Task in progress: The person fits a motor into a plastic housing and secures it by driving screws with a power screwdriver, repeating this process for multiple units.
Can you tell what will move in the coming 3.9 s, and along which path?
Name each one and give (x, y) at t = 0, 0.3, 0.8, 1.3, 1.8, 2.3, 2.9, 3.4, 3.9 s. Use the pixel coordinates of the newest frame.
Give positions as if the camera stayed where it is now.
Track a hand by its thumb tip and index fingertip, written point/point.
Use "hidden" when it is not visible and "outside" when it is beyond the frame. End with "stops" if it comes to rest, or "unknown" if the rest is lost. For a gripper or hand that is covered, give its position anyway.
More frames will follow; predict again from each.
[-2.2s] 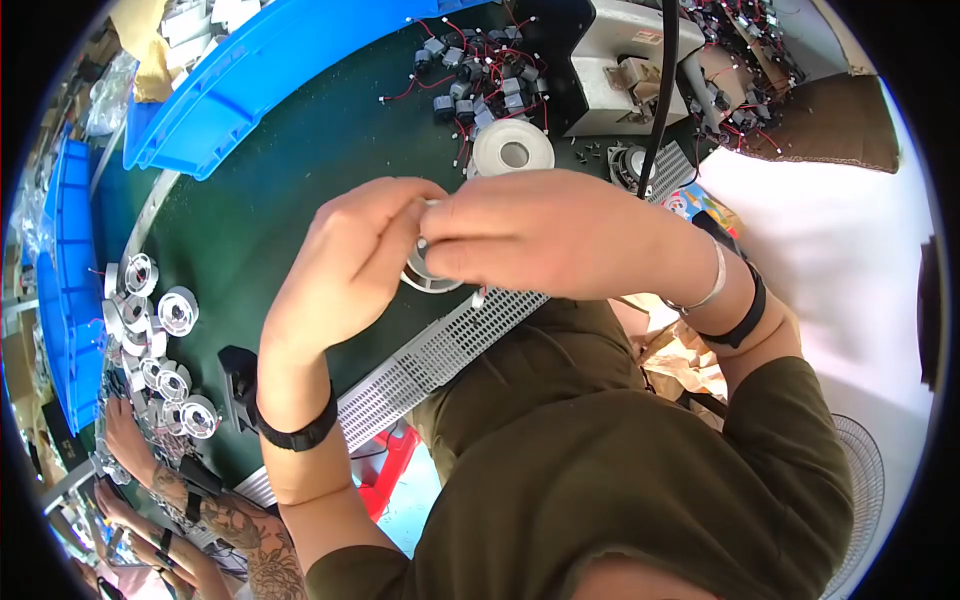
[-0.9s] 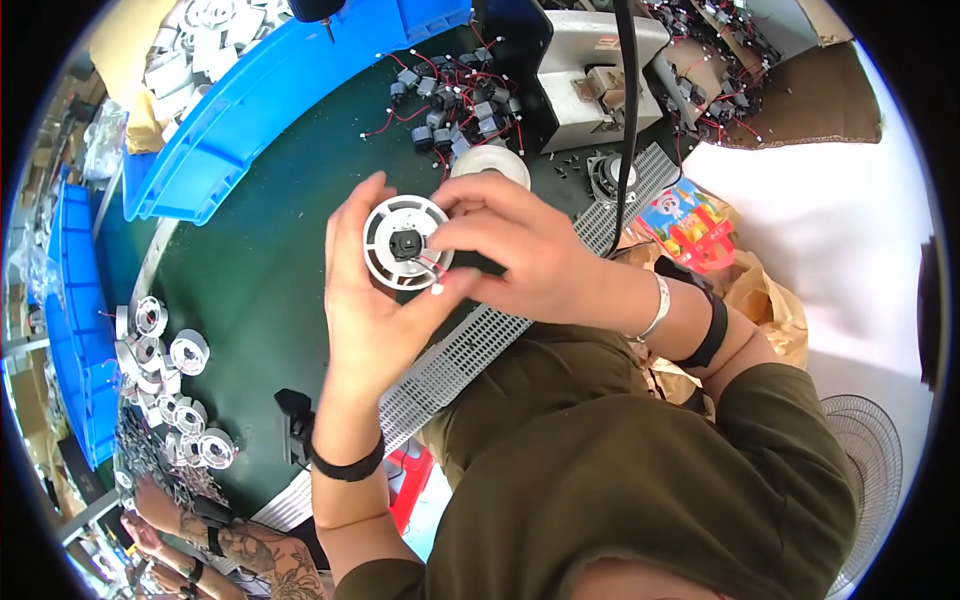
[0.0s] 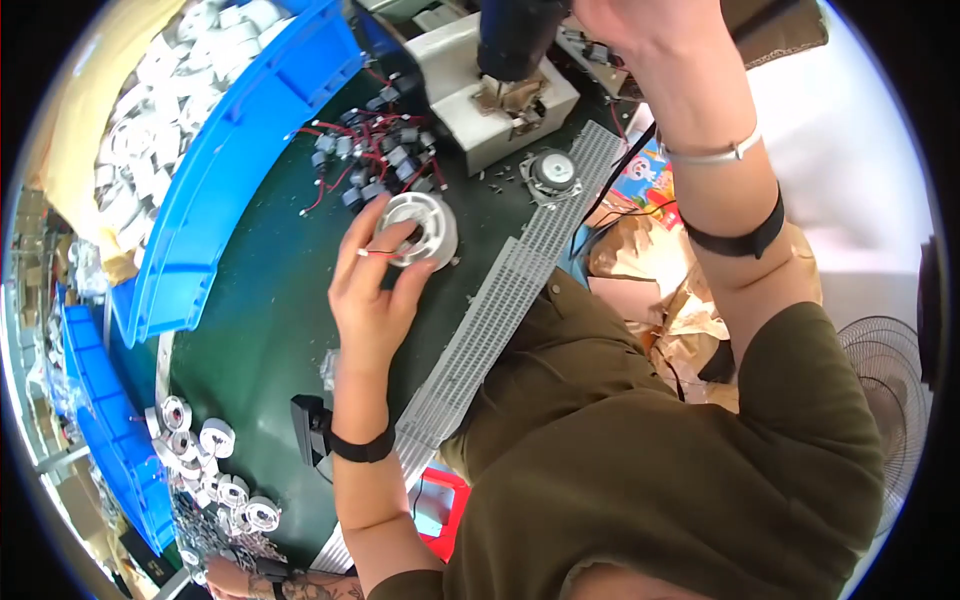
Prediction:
black power screwdriver: (518, 33) (552, 44) (546, 56) (553, 63) (557, 63) (552, 66) (556, 70) (576, 84) (442, 120)
left hand: (420, 263)/(399, 225) (420, 270)/(400, 240) (413, 267)/(394, 246) (418, 266)/(396, 245) (419, 264)/(395, 244) (421, 264)/(395, 243) (421, 264)/(396, 242) (418, 262)/(400, 241) (441, 254)/(415, 238)

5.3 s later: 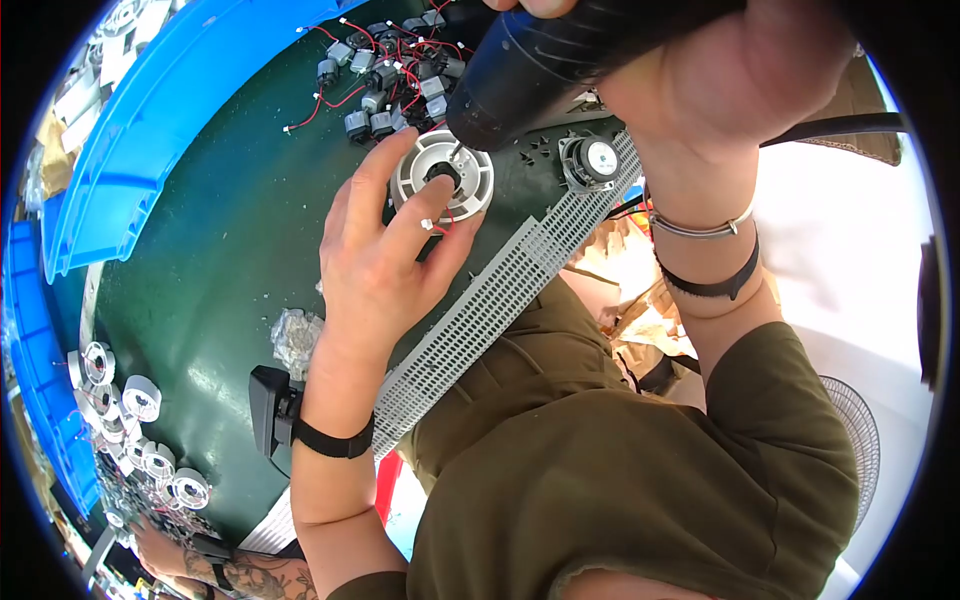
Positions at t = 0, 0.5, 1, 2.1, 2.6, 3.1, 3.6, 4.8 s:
black power screwdriver: (555, 60) (546, 46) (745, 34) hidden hidden hidden hidden hidden
round white plastic housing: (444, 177) (446, 173) (195, 198) hidden hidden hidden hidden hidden
round white plastic housing: hidden hidden hidden hidden hidden (313, 157) (441, 185) (444, 184)
small motor with red wires: hidden hidden hidden hidden (303, 58) (487, 72) (460, 139) (444, 177)
left hand: (462, 213)/(445, 187) (465, 213)/(445, 184) (222, 215)/(162, 213) (307, 93)/(296, 94) unknown

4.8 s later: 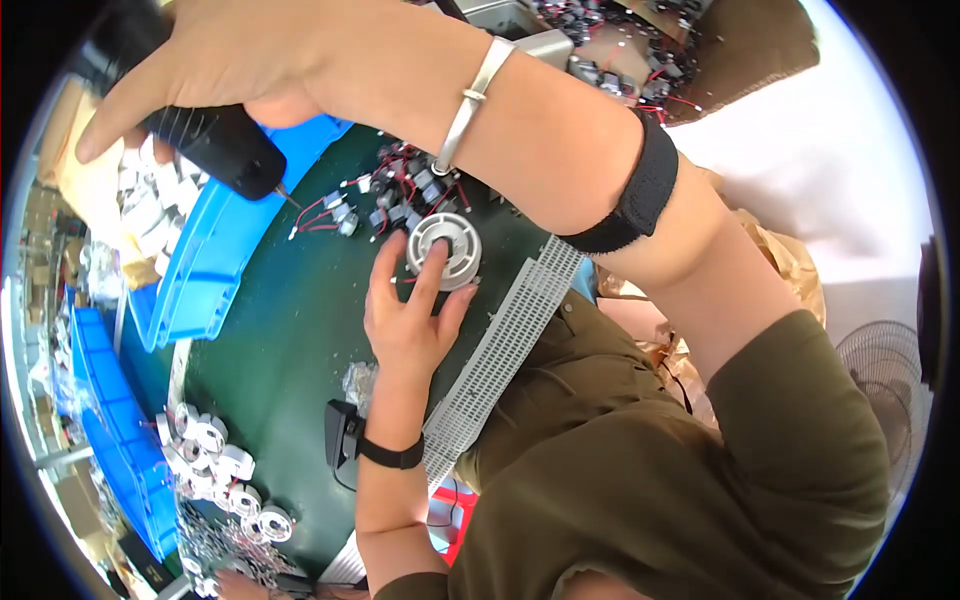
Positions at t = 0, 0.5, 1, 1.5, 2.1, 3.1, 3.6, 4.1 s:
black power screwdriver: (187, 120) (559, 77) (554, 94) (561, 97) (566, 93) (472, 147) (488, 150) (488, 169)
round white plastic housing: (444, 250) (424, 257) (425, 259) (426, 258) (426, 258) (440, 246) stops
small motor with red wires: (442, 246) (424, 254) (426, 256) (426, 256) (427, 255) (439, 244) stops
left hand: (464, 286)/(439, 245) (439, 286)/(432, 251) (441, 287)/(430, 256) unknown
right hand: (101, 132)/(123, 100) (540, 9)/outside (533, 28)/outside (540, 38)/outside (549, 37)/outside (385, 119)/(399, 88) (379, 126)/(357, 52) (377, 168)/(357, 93)

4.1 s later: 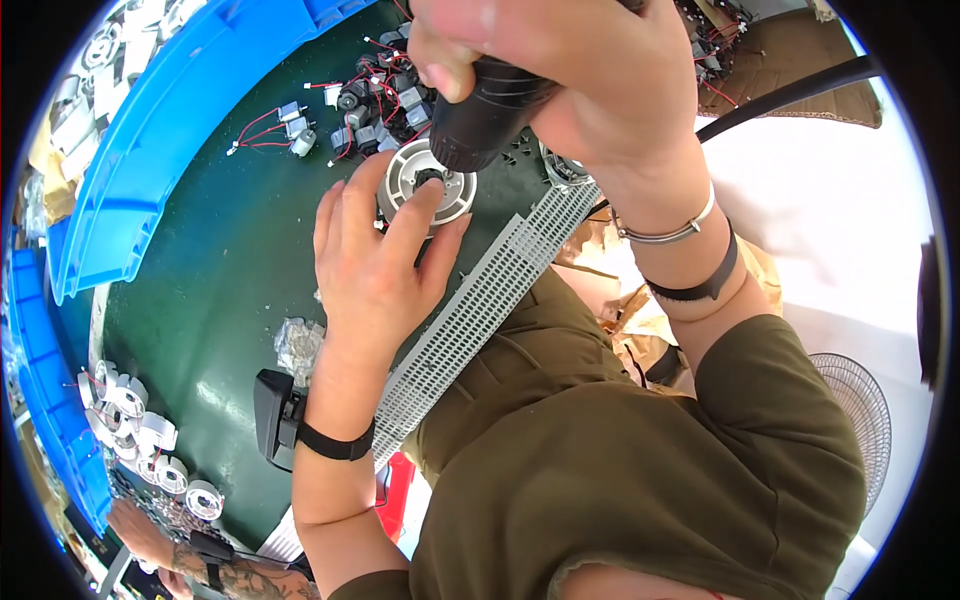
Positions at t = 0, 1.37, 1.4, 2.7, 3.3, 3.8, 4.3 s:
black power screwdriver: (495, 105) outside outside outside outside outside hidden
round white plastic housing: hidden (107, 89) (107, 89) (424, 191) (421, 192) (423, 184) (432, 185)
small motor with red wires: hidden hidden hidden (438, 159) (433, 174) (421, 177) (432, 183)
left hand: (451, 221)/(431, 190) (112, 85)/(99, 90) (119, 82)/(103, 90) (438, 228)/(417, 133) (455, 221)/(396, 141) (463, 206)/(378, 148) (450, 217)/(439, 183)
right hand: (422, 22)/outside (304, 157)/(301, 151) (306, 148)/(299, 139) (457, 172)/(438, 150) (442, 198)/(440, 155) (440, 181)/(432, 159) unknown

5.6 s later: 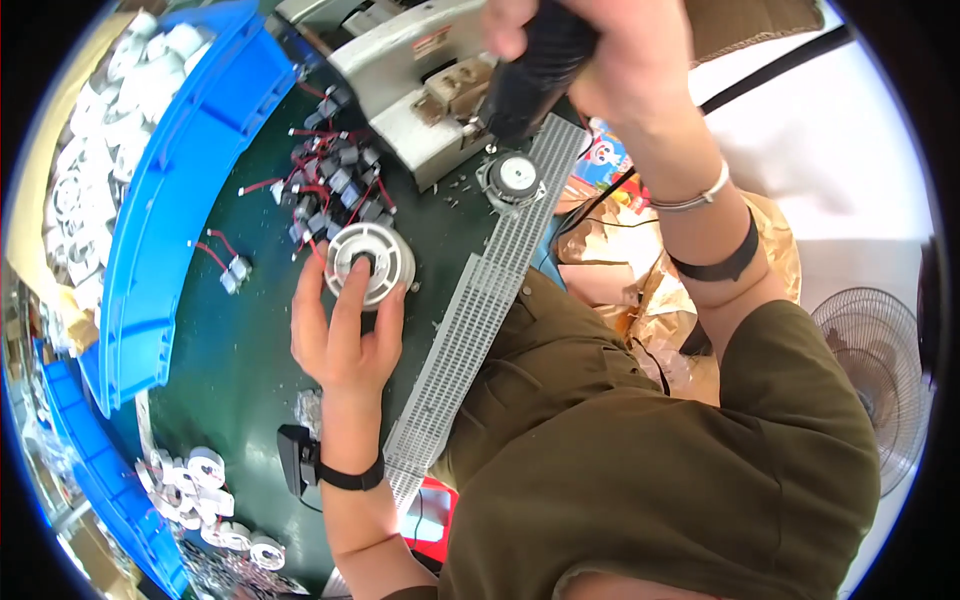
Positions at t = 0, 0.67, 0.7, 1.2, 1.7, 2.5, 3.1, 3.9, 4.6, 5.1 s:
black power screwdriver: (540, 67) (374, 146) (377, 143) (387, 174) (403, 75) (256, 72) (141, 101) (141, 101) (141, 101) (78, 147)
round white plastic housing: hidden hidden hidden hidden hidden hidden hidden (172, 289) (372, 264) (382, 259)
small motor with red wires: (240, 268) (240, 268) (240, 268) (240, 268) (240, 268) (240, 268) (290, 208) (368, 179) (382, 226) (389, 249)
small motor with red wires: (230, 280) (230, 280) (230, 280) (230, 280) (230, 280) (235, 275) (247, 300) stops
left hand: (387, 280)/(359, 259) (399, 270)/(369, 256) (399, 270)/(369, 256) (407, 274)/(374, 255) (406, 267)/(351, 250) (248, 272)/(224, 270) (144, 283)/(101, 265) (210, 318)/(141, 258) (405, 286)/(338, 212) (412, 278)/(379, 261)
right hand: outside (122, 175)/(148, 87) (130, 185)/(150, 97) (193, 230)/(186, 180) unknown

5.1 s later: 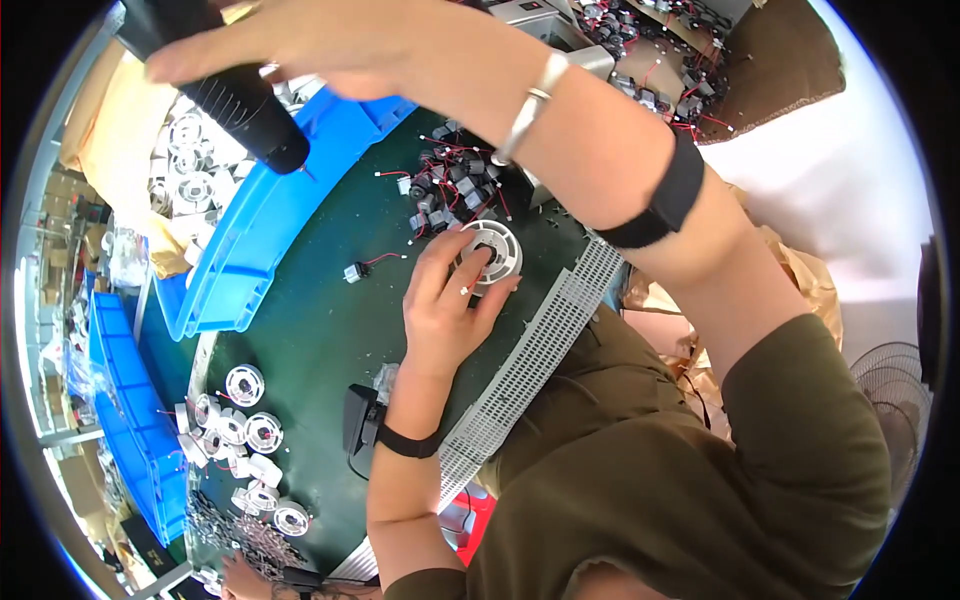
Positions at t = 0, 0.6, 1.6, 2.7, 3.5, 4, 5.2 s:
black power screwdriver: (225, 87) (606, 96) (599, 101) (600, 106) (500, 167) (498, 160) (491, 99)
round white plastic housing: (486, 255) (464, 256) (466, 257) hidden (479, 251) stops
small motor with red wires: (485, 253) (453, 261) (454, 262) hidden (478, 250) (484, 249) (486, 241)
left hand: (507, 277)/(486, 255) (481, 280)/(466, 257) (480, 281)/(466, 258) unknown
right hand: (143, 105)/(154, 64) (597, 23)/(602, 6) (586, 32)/outside (586, 40)/(589, 1) (442, 108)/(469, 67) (404, 121)/(395, 53) (389, 129)/(385, 62)

